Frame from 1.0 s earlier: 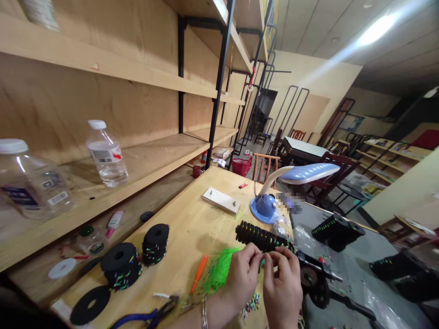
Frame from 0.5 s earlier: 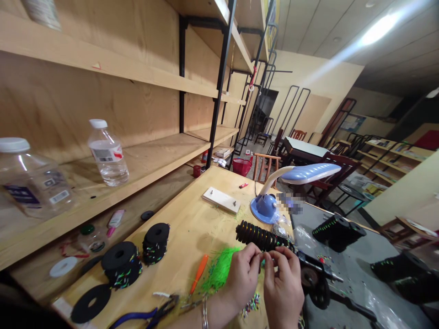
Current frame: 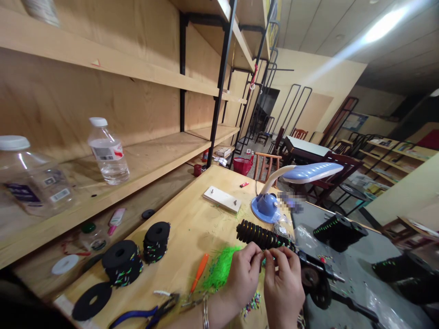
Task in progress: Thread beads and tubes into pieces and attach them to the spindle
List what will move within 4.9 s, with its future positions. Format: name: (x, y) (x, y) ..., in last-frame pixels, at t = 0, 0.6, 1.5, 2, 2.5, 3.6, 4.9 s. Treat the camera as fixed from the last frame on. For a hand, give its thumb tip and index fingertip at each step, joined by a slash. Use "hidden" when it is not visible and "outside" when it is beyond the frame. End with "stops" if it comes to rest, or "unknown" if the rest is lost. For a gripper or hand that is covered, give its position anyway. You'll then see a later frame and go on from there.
left hand: (261, 252)/(262, 265) (261, 252)/(262, 264) (262, 255)/(261, 268) (259, 253)/(260, 267) (259, 255)/(260, 268) (263, 245)/(263, 258) (251, 276)/(245, 293)
right hand: (269, 252)/(267, 253) (270, 250)/(268, 249) (273, 256)/(273, 249) (272, 253)/(272, 248) (273, 251)/(273, 246) (280, 238)/(277, 235) (254, 263)/(251, 259)

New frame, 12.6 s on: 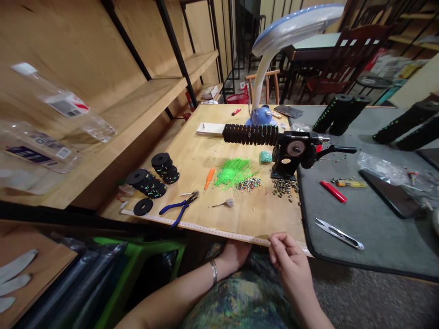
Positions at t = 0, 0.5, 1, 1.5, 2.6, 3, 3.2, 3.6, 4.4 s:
small orange bead threader: hidden hidden hidden (238, 234) (249, 253) (250, 254) (250, 254) (245, 251) (244, 253)

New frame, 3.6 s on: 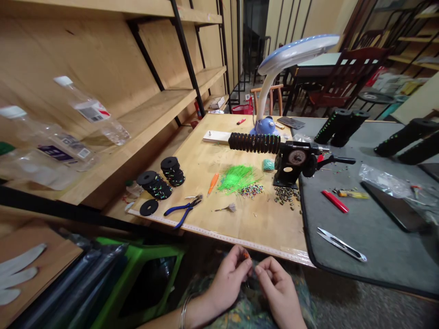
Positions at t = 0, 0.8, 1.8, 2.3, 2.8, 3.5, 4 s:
small orange bead threader: (246, 256) (245, 258) (241, 261) (239, 262) (229, 239) (238, 248) (236, 245)
left hand: (253, 258)/(248, 263) (249, 261)/(248, 264) (254, 272)/(252, 274) (251, 263)/(252, 266) (238, 239)/(238, 241) (255, 258)/(250, 252) (252, 245)/(245, 251)
right hand: (257, 265)/(258, 276) (255, 267)/(259, 280) (262, 260)/(264, 270) (256, 265)/(258, 273) (258, 269)/(261, 278) (263, 258)/(261, 265) (261, 258)/(258, 253)

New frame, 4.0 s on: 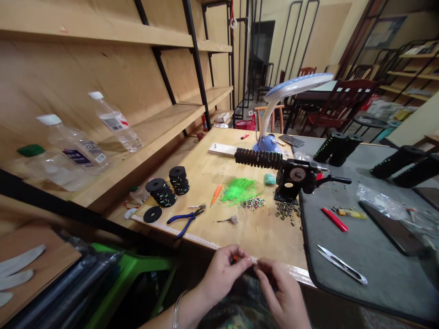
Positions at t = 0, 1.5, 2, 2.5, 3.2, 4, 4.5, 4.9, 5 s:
small orange bead threader: (237, 258) (215, 195) stops
white-stemmed threader with gray tuft: (194, 207) hidden hidden (202, 204) (245, 286) (248, 286) (247, 276) stops
left hand: (253, 258)/(246, 264) (210, 188)/(214, 180) (198, 208)/(206, 203) (200, 207)/(206, 203) (255, 275)/(248, 272) (258, 277)/(250, 277) (255, 272)/(249, 276) stops

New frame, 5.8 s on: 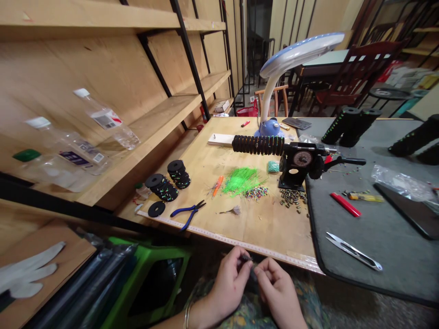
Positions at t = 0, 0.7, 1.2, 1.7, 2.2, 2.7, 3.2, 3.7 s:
white-stemmed threader with gray tuft: (248, 265) (249, 265) (251, 268) (251, 268) (247, 267) (243, 258) (228, 238) (238, 269)
left hand: (252, 262)/(251, 265) (249, 265)/(252, 268) (253, 269)/(254, 272) (254, 272)/(254, 271) (253, 271)/(254, 274) (248, 259)/(250, 263) (234, 238)/(237, 239) (259, 259)/(256, 262)
right hand: (254, 265)/(258, 279) (256, 261)/(258, 273) (260, 257)/(260, 266) (263, 256)/(265, 265) (260, 259)/(261, 269) (257, 274)/(261, 285) (263, 270)/(268, 282) (259, 269)/(260, 281)

